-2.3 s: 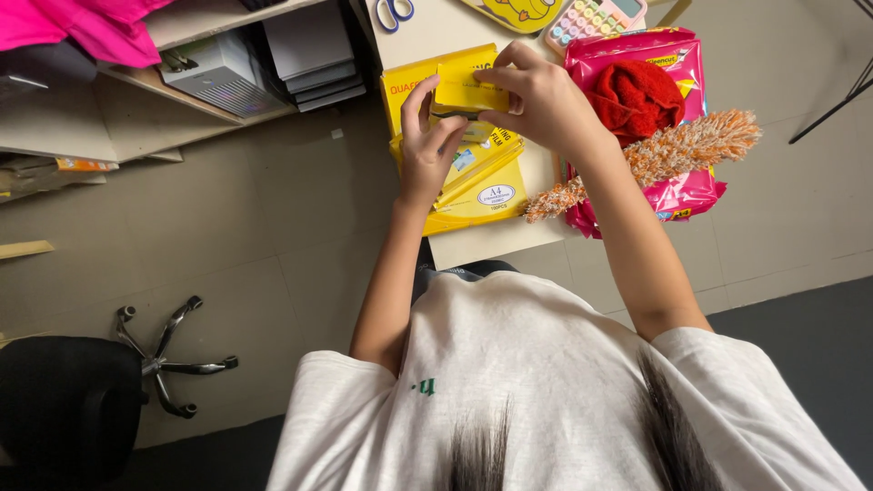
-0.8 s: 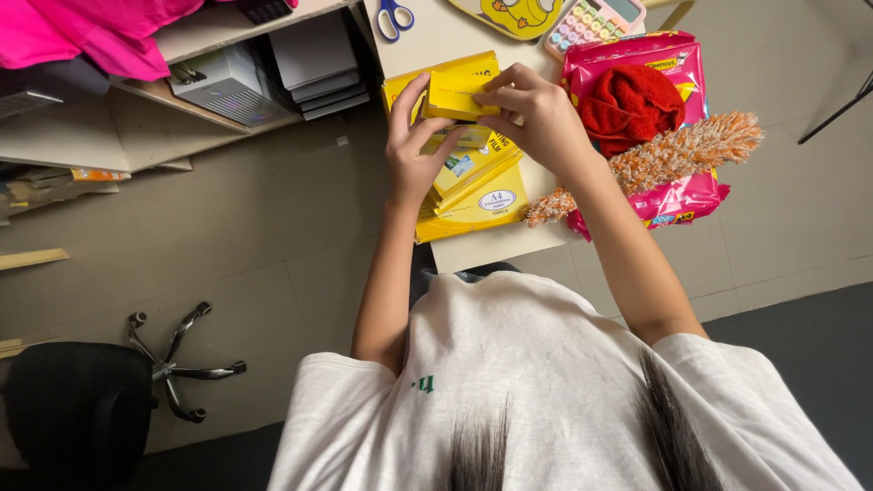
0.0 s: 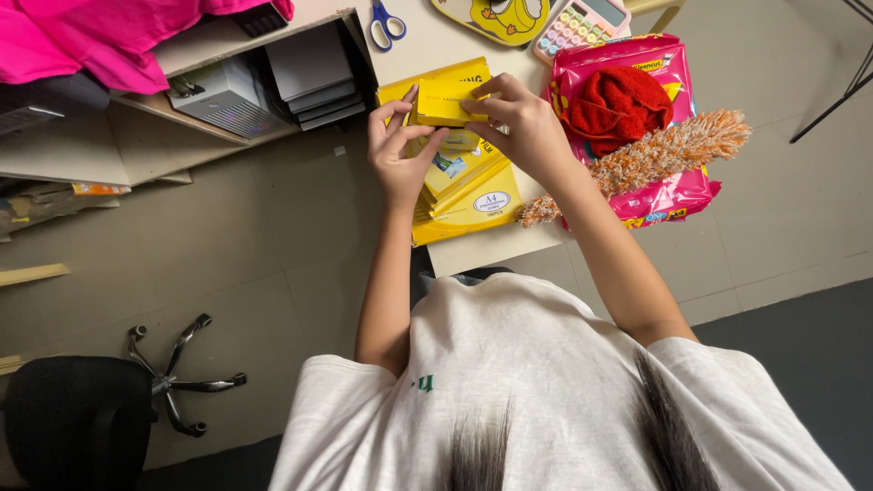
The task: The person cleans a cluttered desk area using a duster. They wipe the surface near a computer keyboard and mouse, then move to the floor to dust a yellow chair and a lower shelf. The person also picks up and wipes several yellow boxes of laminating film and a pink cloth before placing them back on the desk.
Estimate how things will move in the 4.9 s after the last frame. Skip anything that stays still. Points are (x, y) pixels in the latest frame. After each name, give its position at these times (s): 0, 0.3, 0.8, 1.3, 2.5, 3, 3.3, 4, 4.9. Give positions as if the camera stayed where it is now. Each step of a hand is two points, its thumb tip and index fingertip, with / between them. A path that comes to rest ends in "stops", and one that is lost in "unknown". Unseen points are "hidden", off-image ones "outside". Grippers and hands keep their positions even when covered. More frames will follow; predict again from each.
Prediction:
small yellow laminating film box: (452, 112) (452, 108) (451, 107) (456, 107) (305, 42) outside outside outside (443, 25)
left hand: (444, 130)/(432, 131) (420, 126)/(413, 120) (418, 122)/(417, 113) (442, 127)/(437, 112) (277, 30)/(271, 5) outside outside outside (434, 41)/(431, 23)
right hand: (468, 126)/(466, 107) (470, 123)/(466, 103) (470, 119)/(464, 101) (472, 132)/(464, 104) (308, 14)/outside outside outside outside (370, 73)/(388, 36)

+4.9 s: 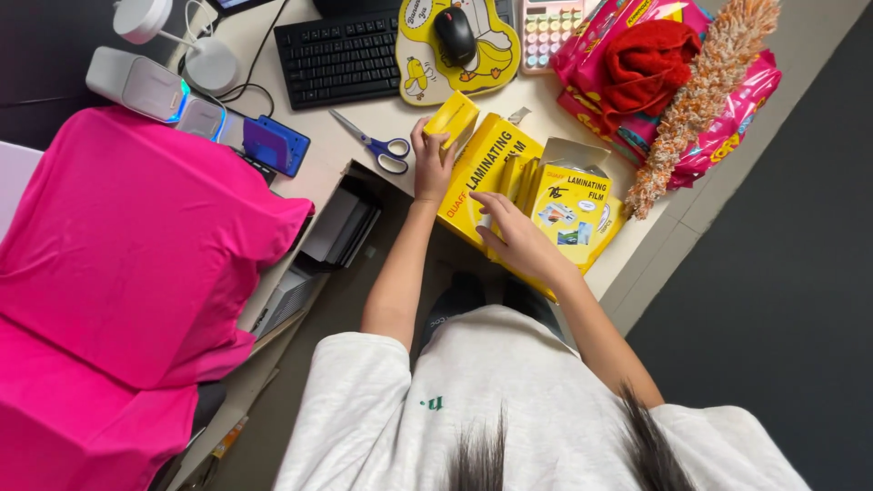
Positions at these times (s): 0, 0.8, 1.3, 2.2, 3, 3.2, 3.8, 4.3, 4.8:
medium yellow laminating film box: (569, 211) (569, 211) (569, 211) (569, 211) (569, 212) (566, 211) (579, 226) (597, 209) (596, 230)
left hand: (455, 143)/(446, 133) (473, 162)/(461, 133) (434, 141)/(424, 143) (444, 139)/(428, 134) (555, 181)/(541, 164) (560, 179)/(537, 164) (555, 205)/(542, 190) (578, 222)/(573, 204) (587, 243)/(577, 211)
right hand: (479, 232)/(472, 193) (598, 201)/(595, 180) (474, 106)/(468, 98) (466, 111)/(470, 104) (599, 165)/(607, 139) (595, 200)/(608, 164) (610, 227)/(617, 180) (630, 234)/(637, 195) (628, 243)/(630, 227)

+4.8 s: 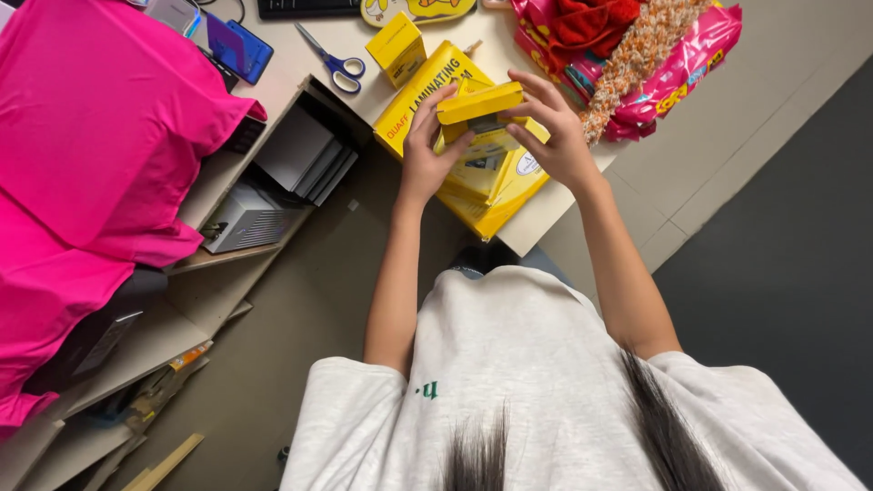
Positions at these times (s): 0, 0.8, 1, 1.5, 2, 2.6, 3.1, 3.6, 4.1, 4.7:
left hand: (470, 133)/(458, 93) (471, 125)/(446, 105) (473, 131)/(459, 106) (473, 130)/(462, 101) (487, 120)/(463, 93) (489, 119)/(457, 86) (477, 133)/(454, 91) (469, 138)/(453, 95) (458, 141)/(451, 98) (459, 138)/(452, 100)
right hand: (504, 132)/(505, 111) (497, 117)/(483, 100) (496, 115)/(483, 99) (496, 115)/(484, 101) (492, 107)/(485, 93) (492, 110)/(485, 94) (499, 119)/(483, 102) (500, 124)/(489, 109) (473, 138)/(454, 121) (486, 139)/(454, 127)

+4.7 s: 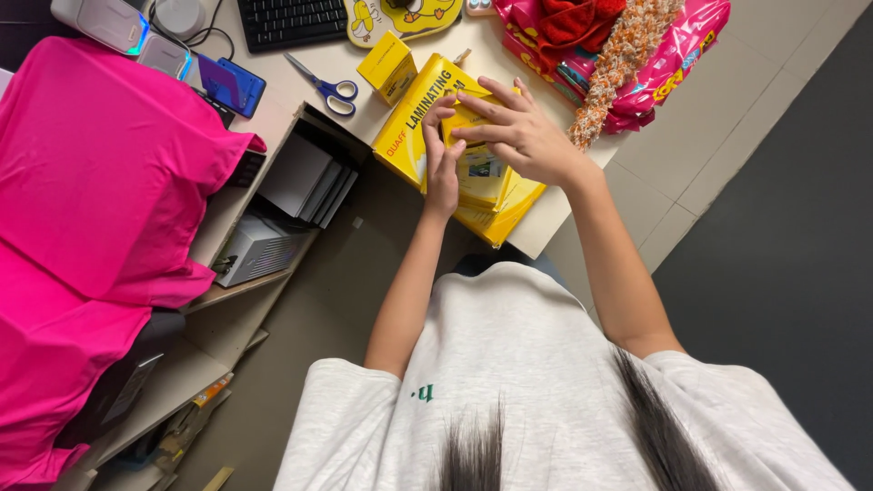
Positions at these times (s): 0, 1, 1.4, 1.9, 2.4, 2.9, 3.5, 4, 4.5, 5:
medium yellow laminating film box: (472, 125) (498, 112) (494, 111) (479, 138) (440, 179) (452, 158) (467, 171) (440, 143) (303, 67) (317, 11)
orange and white fluffy duster: (618, 48) (662, 11) (669, 10) (553, 84) (510, 144) (522, 101) (521, 108) (516, 93) (452, 25) (428, 6)
left hand: (463, 149)/(451, 112) (528, 132)/(500, 77) (515, 117)/(470, 76) (495, 147)/(451, 125) (431, 185)/(418, 182) (439, 177)/(409, 181) (443, 206)/(453, 181) (416, 190)/(420, 167) (290, 82)/(233, 55) (313, 34)/outside
right hand: (490, 147)/(457, 139) (608, 66)/(643, 37) (630, 86)/(661, 55) (606, 135)/(586, 117) (572, 181)/(551, 163) (576, 166)/(562, 145) (572, 157)/(552, 149) (566, 148)/(546, 140) (498, 99)/(490, 65) (481, 90)/(473, 51)

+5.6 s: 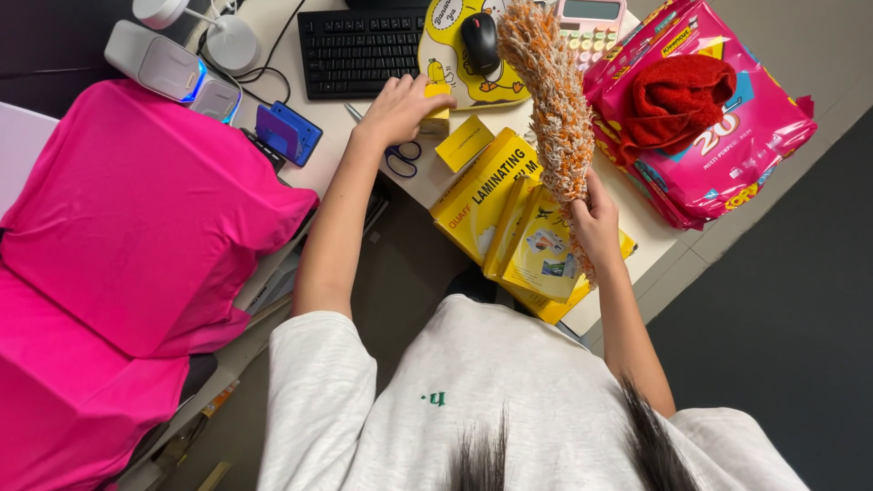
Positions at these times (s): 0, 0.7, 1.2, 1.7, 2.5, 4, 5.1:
medium yellow laminating film box: (431, 105) (422, 113) (414, 115) stops
yellow laminating film box marked 30: (544, 247) (544, 247) (533, 227) (540, 237) (536, 223) (517, 215) (583, 228)
orange and white fluffy duster: (559, 130) (584, 163) (614, 176) (611, 195) (598, 200) (572, 262) (774, 125)
left hand: (410, 116)/(453, 103) (424, 152)/(434, 90) (535, 235)/(519, 219) (549, 252)/(524, 238) (575, 266)/(539, 244) (505, 262)/(517, 240) (585, 240)/(551, 210)
right hand: (578, 201)/(581, 161) (602, 234)/(606, 194) (617, 244)/(624, 215) (618, 256)/(616, 222) (664, 267)/(655, 248) (642, 301)/(635, 291) (743, 177)/(776, 143)

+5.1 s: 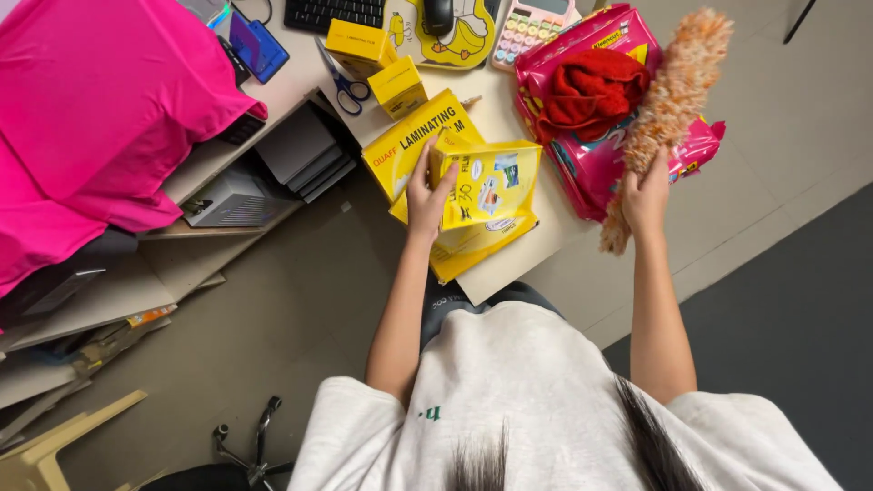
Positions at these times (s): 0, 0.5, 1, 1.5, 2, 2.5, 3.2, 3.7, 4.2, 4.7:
yellow laminating film box marked 30: (483, 184) (501, 60) (493, 77) stops
larger yellow laminating film box: (460, 237) (460, 237) (460, 237) (460, 237) (461, 188) (445, 198) (462, 199) (472, 179) (471, 180) (464, 191)
orange and white fluffy duster: (666, 123) (649, 114) (652, 112) (641, 129) (471, 208) (492, 174) (531, 151) (416, 168) (541, 159) (516, 157)
left hand: (455, 167)/(437, 139) (513, 60)/outside (490, 81)/(538, 55) (472, 79)/(480, 42) (375, 163)/(399, 161) (393, 162)/(409, 163) (446, 165)/(440, 165) (433, 204)/(424, 171) (427, 190)/(419, 168) (425, 187)/(422, 149)
right hand: (637, 171)/(666, 141) (604, 174)/(638, 140) (599, 179)/(635, 146) (604, 174)/(640, 152) (518, 238)/(510, 219) (529, 232)/(529, 213) (500, 226)/(502, 206) (457, 252)/(457, 221) (522, 200)/(543, 167) (484, 197)/(516, 176)

